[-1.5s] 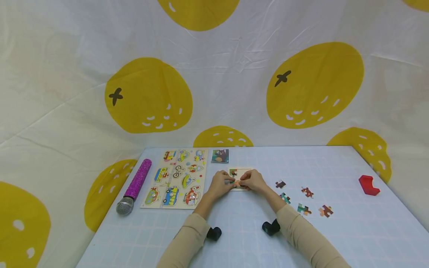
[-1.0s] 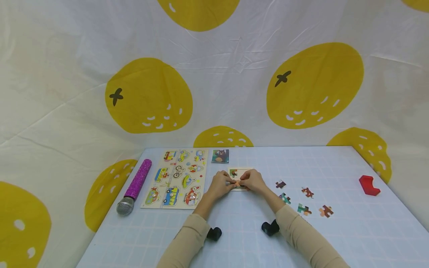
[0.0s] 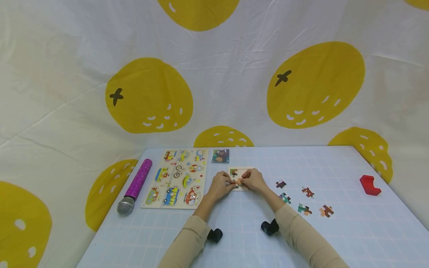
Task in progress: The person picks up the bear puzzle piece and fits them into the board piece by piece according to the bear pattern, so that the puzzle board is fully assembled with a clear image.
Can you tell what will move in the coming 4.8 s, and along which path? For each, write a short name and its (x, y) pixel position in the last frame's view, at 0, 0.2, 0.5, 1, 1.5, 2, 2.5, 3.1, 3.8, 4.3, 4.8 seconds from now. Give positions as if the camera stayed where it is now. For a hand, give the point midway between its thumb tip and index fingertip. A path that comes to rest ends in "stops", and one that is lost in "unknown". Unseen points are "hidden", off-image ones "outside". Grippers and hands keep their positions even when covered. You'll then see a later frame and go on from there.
dark purple puzzle piece: (282, 184) (282, 184) (282, 184) (282, 184) (282, 184) (282, 184) (282, 184) (282, 184) (282, 184) (280, 183) (281, 174)
right hand: (241, 181) (242, 181) (241, 183) (242, 184) (243, 185) (242, 185) (244, 187) (243, 187) (280, 179) (279, 185) (284, 175)

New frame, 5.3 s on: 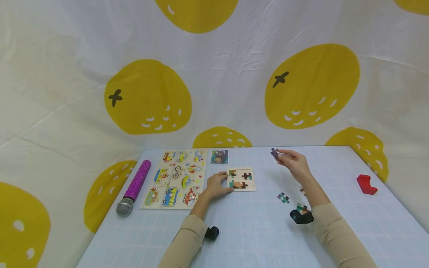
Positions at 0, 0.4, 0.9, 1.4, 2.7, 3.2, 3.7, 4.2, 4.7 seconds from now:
dark purple puzzle piece: (276, 154) (272, 152) (264, 154) (252, 162) (248, 172) stops
right hand: (279, 154) (275, 154) (266, 153) (253, 159) (247, 171) stops

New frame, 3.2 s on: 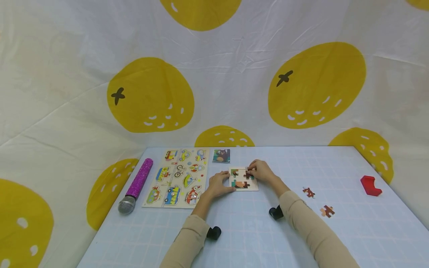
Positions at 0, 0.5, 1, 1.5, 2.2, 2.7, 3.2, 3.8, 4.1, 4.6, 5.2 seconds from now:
brown bear face puzzle piece: (309, 192) (309, 192) (309, 192) (309, 192) (309, 192) (309, 192) (309, 192) (309, 192) (309, 193) (305, 185) (286, 160)
right hand: (248, 172) (248, 174) (247, 174) (249, 172) (250, 172) (249, 172) (249, 170) (300, 178) (309, 190) (305, 186) (290, 159)

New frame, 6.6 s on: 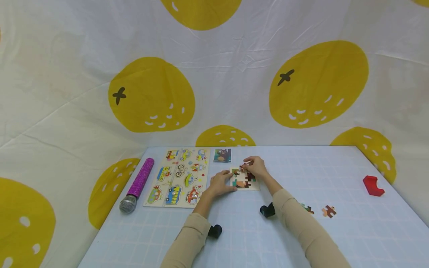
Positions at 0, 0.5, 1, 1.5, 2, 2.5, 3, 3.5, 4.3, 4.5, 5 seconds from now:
right hand: (243, 165) (242, 167) (243, 167) (242, 168) (243, 170) (243, 170) (243, 171) (244, 172) (249, 171) stops

